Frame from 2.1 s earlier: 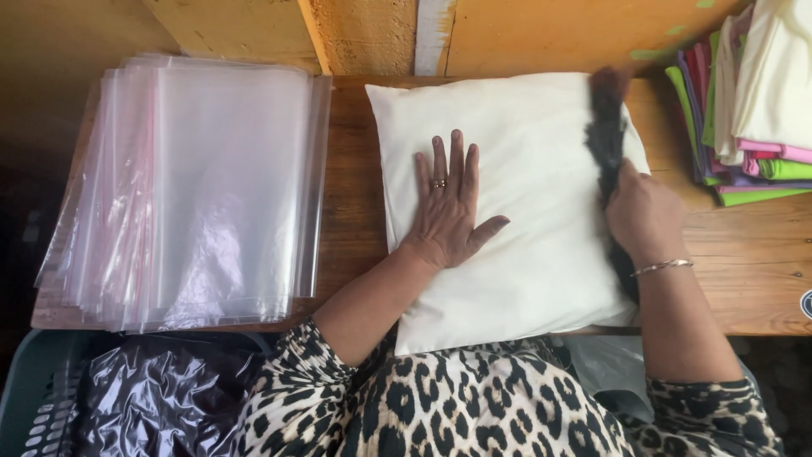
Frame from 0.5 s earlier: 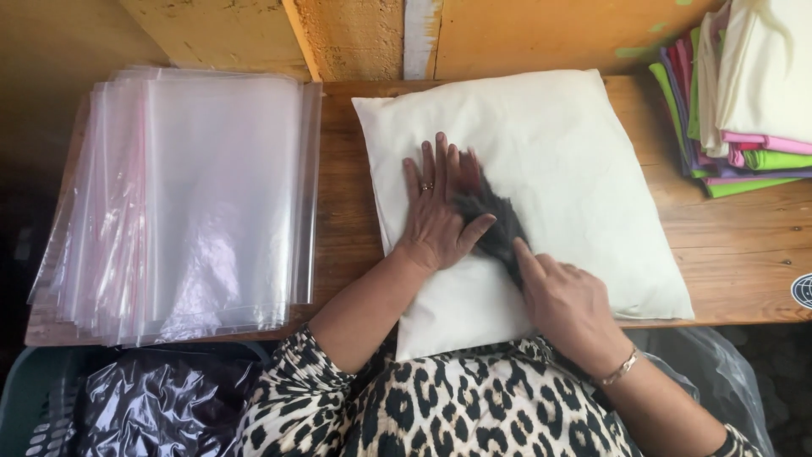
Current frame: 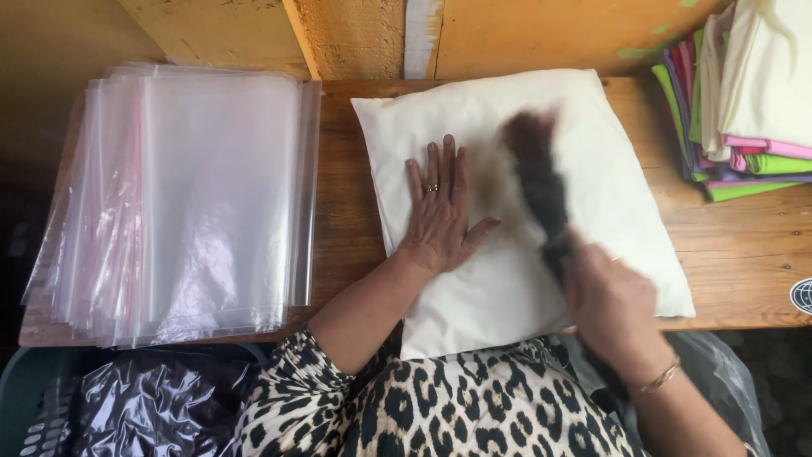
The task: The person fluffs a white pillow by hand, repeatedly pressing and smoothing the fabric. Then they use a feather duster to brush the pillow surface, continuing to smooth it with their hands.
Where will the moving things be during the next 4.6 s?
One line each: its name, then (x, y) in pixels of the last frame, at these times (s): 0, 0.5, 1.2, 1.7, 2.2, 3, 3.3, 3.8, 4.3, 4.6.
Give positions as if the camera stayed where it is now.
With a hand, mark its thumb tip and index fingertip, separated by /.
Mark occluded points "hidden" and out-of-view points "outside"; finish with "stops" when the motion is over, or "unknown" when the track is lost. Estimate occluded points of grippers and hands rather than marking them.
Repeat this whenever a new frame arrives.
white square pillow: (507, 209) (539, 196) (521, 203) (498, 209) (502, 210) (510, 214) (521, 212) stops
black feather duster with red tip: (556, 235) (606, 204) (626, 167) (490, 210) (627, 178) (589, 192) (555, 186) (466, 225) (485, 202) (549, 189)
left hand: (500, 220)/(461, 150) (521, 236)/(493, 163) (534, 254)/(491, 221) (451, 181)/(436, 138) (474, 186)/(455, 141) (483, 203)/(466, 154) (483, 207)/(468, 157) (473, 201)/(425, 129) stops
right hand: (576, 261)/(575, 225) (603, 213)/(611, 206) (626, 182)/(636, 150) (510, 219)/(498, 191) (625, 172)/(627, 167) (590, 211)/(592, 175) (567, 199)/(562, 164) (483, 238)/(465, 205) (503, 210)/(492, 176) (567, 205)/(562, 175)

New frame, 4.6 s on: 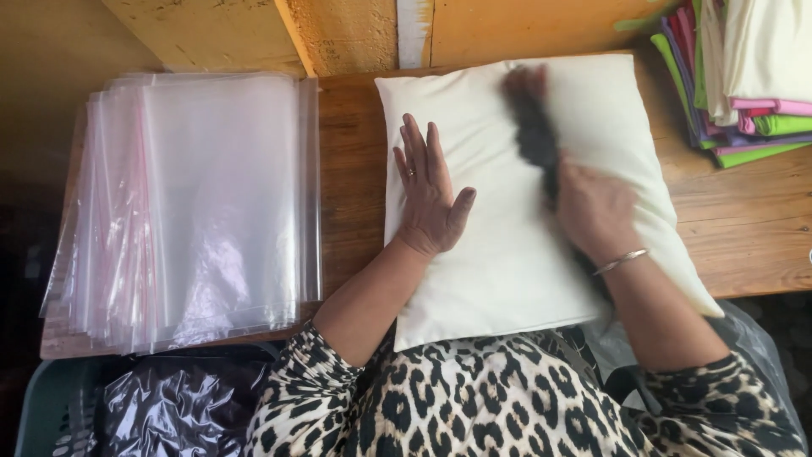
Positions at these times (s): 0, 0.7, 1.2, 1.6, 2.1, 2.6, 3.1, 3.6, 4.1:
white square pillow: (530, 197) (529, 196) (518, 191) (530, 155) (526, 162) (531, 160) (529, 160) (530, 162) (531, 168)
black feather duster with red tip: (554, 175) (590, 184) (622, 155) (563, 171) (543, 206) (455, 209) (660, 173) (571, 154) (480, 178)
left hand: (476, 192)/(430, 126) (488, 183)/(445, 129) (430, 166)/(433, 166) (477, 153)/(450, 113) (498, 200)/(462, 143) (479, 222)/(435, 139) (504, 209)/(478, 147) (504, 211)/(466, 144) (506, 212)/(481, 182)
right hand: (574, 190)/(567, 160) (590, 205)/(596, 179) (624, 172)/(637, 164) (569, 177)/(564, 148) (525, 245)/(555, 192) (475, 246)/(468, 225) (656, 189)/(661, 175) (582, 168)/(582, 158) (502, 185)/(491, 157)

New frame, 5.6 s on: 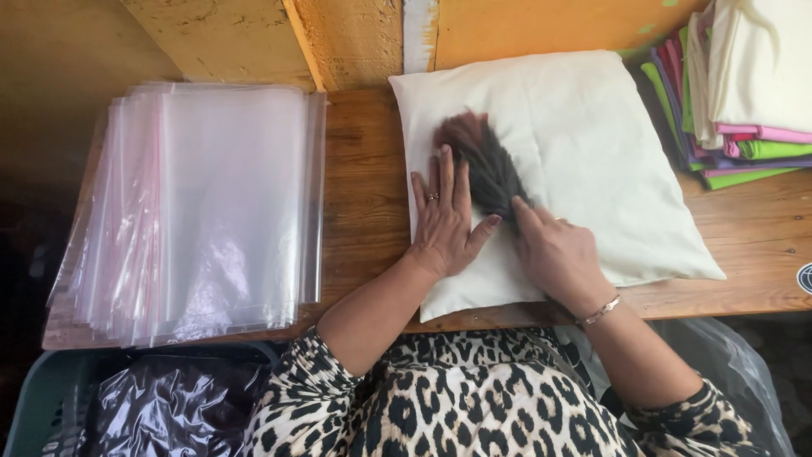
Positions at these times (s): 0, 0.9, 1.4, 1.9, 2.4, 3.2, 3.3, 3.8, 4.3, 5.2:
white square pillow: (538, 180) (538, 180) (539, 183) (542, 192) (525, 226) (521, 222) (524, 222) (524, 222) (523, 221) (500, 182)
black feather duster with red tip: (510, 206) (644, 200) (492, 205) (613, 173) (496, 214) (533, 195) (491, 227) (641, 191) (598, 205) (540, 154)
left hand: (503, 222)/(468, 164) (507, 229)/(489, 168) (508, 233)/(482, 180) (503, 226)/(477, 194) (489, 198)/(470, 158) (488, 200)/(471, 156) (483, 204)/(470, 160) (491, 200)/(472, 156) (493, 199)/(472, 154) (510, 193)/(485, 156)
right hand: (534, 236)/(522, 200) (652, 229)/(655, 216) (524, 214)/(508, 187) (614, 190)/(625, 182) (512, 229)/(510, 203) (542, 209)/(546, 179) (514, 235)/(506, 207) (639, 199)/(645, 194) (589, 221)/(626, 183) (541, 162)/(552, 158)

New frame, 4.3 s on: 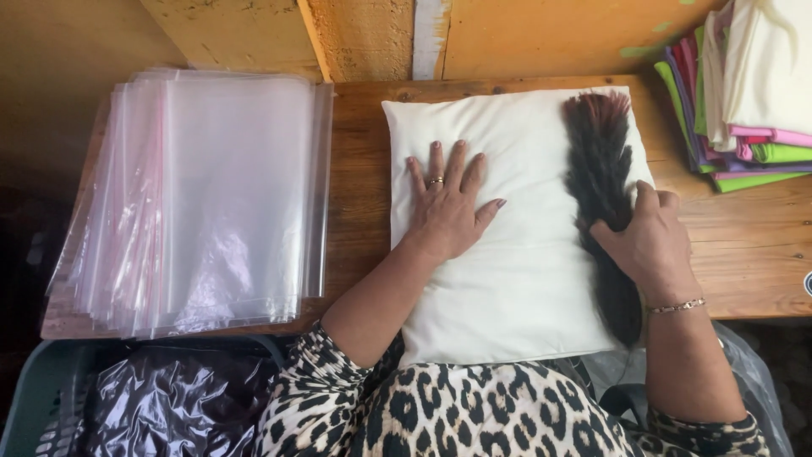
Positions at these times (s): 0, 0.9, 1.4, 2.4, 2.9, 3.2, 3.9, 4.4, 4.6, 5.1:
white square pillow: (530, 223) (511, 184) stops
black feather duster with red tip: (606, 209) (551, 156) (662, 192) (611, 169) (626, 184) (618, 187) (650, 209) (583, 208) (649, 206) (471, 206)
left hand: (501, 200)/(481, 154) (522, 196)/(497, 157) (509, 208)/(484, 162) (509, 207)/(488, 162) (509, 209)/(490, 162) (509, 205)/(490, 161) (511, 205)/(491, 161) (509, 207)/(489, 162) (510, 208)/(489, 162) (487, 211)/(446, 139)
right hand: (597, 226)/(636, 188) (551, 164)/(563, 160) (657, 198)/(666, 192) (609, 166)/(617, 163) (632, 186)/(635, 182) (615, 189)/(621, 176) (652, 203)/(660, 201) (586, 212)/(589, 195) (651, 203)/(656, 206) (490, 215)/(475, 197)

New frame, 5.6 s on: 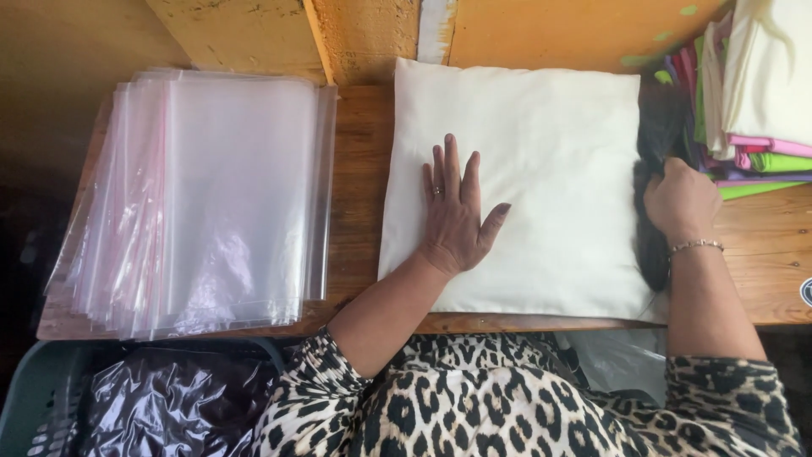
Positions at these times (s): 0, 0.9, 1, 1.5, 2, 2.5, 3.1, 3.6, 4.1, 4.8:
white square pillow: (520, 190) (518, 188) (519, 187) (519, 186) (520, 185) (517, 186) (517, 192) (514, 190) (499, 206) (502, 207)
black feather duster with red tip: (656, 184) (653, 207) (626, 212) (660, 235) (553, 226) (509, 188) (649, 188) (604, 182) (662, 172) (662, 172)
left hand: (505, 207)/(476, 154) (504, 205)/(473, 155) (504, 204)/(473, 155) (505, 207)/(476, 158) (504, 210)/(470, 162) (506, 225)/(484, 178) (508, 221)/(480, 171) (499, 227)/(473, 174) (484, 217)/(470, 175) (480, 202)/(449, 154)
right hand: (660, 181)/(666, 181) (650, 208)/(661, 196) (623, 219)/(628, 199) (662, 233)/(669, 230) (565, 239)/(564, 224) (515, 195)/(508, 174) (646, 176)/(654, 174) (611, 186)/(610, 178) (528, 200)/(551, 143) (550, 233)/(581, 175)

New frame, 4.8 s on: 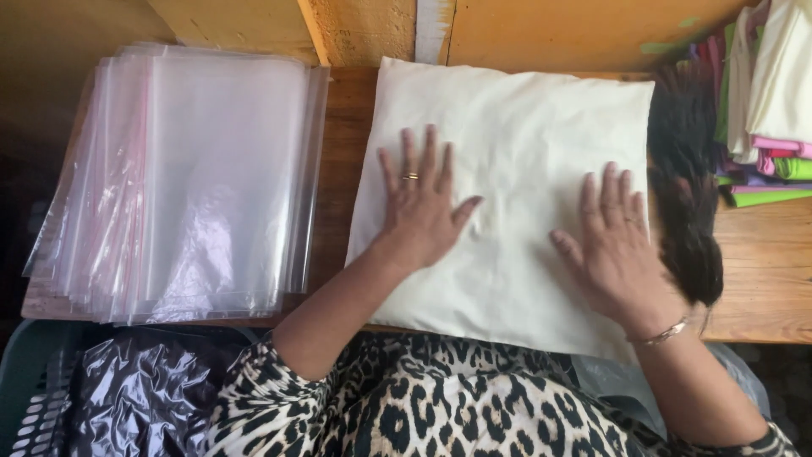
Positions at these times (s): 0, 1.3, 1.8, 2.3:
white square pillow: (505, 207) (476, 197) (473, 181) (497, 204)
black feather duster with red tip: (685, 184) (685, 184) (677, 164) (611, 177)
left hand: (481, 201)/(452, 149) (477, 226)/(454, 170) (513, 204)/(464, 140) (449, 188)/(473, 139)
right hand: (553, 237)/(590, 177) (565, 275)/(566, 287) (692, 220)/(704, 203) (670, 264)/(674, 259)

